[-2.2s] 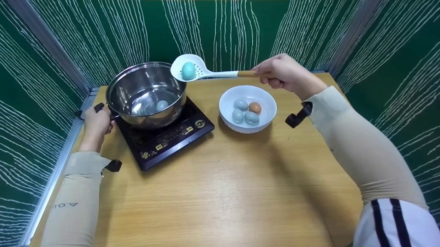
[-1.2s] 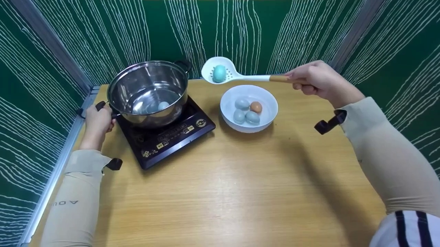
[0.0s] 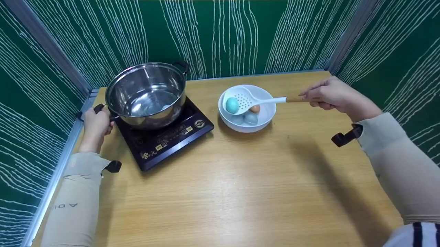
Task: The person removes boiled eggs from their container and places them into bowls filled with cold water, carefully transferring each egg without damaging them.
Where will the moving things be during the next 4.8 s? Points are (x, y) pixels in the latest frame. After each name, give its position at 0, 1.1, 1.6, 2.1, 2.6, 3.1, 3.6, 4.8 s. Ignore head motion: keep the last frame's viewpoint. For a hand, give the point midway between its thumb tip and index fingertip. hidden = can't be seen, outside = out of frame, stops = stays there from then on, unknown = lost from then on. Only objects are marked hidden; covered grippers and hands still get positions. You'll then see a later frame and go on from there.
white slotted spoon with wooden handle: (264, 101) (267, 89) (261, 69) (245, 54) (219, 56) (201, 64) (190, 70) (182, 76)
turquoise egg: (232, 105) (233, 116) stops
right hand: (309, 95) (311, 84) (306, 68) (290, 54) (265, 54) (243, 58) (228, 63) (205, 67)

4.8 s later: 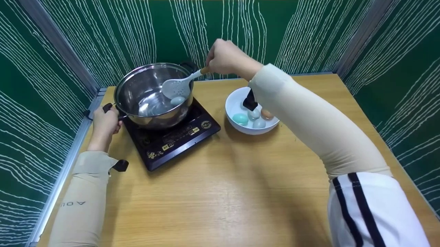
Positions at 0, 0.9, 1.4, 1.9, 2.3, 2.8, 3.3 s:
white slotted spoon with wooden handle: (191, 78) (178, 103) (168, 105) (164, 100) (163, 91) (172, 83) (185, 81)
pale blue-gray egg: (177, 101) (153, 108) (139, 112) (134, 104) (136, 91) (144, 83) (157, 80)
right hand: (214, 68) (207, 83) (201, 89) (202, 87) (204, 80) (215, 75) (229, 73)

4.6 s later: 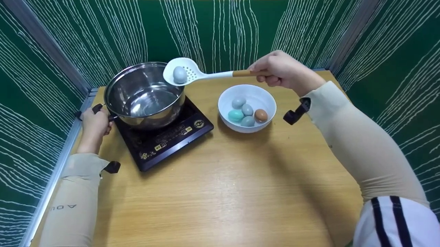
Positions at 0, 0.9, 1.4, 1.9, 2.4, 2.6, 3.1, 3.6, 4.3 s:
white slotted spoon with wooden handle: (210, 75) (240, 81) (254, 89) (263, 99) (269, 108) (270, 108) (272, 102) (273, 85) (283, 77)
pale blue-gray egg: (180, 75) (210, 78) (222, 87) (231, 98) (234, 115) (235, 118) stops
right hand: (259, 70) (289, 77) (302, 86) (309, 95) (315, 104) (317, 105) (319, 100) (317, 90) (319, 89)

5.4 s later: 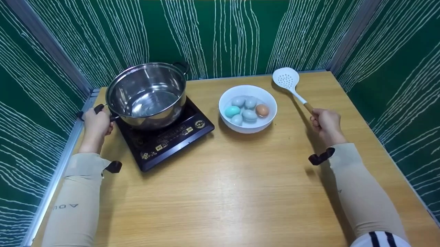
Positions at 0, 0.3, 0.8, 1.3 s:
right hand: (322, 108) (321, 112) (318, 117) (317, 121)

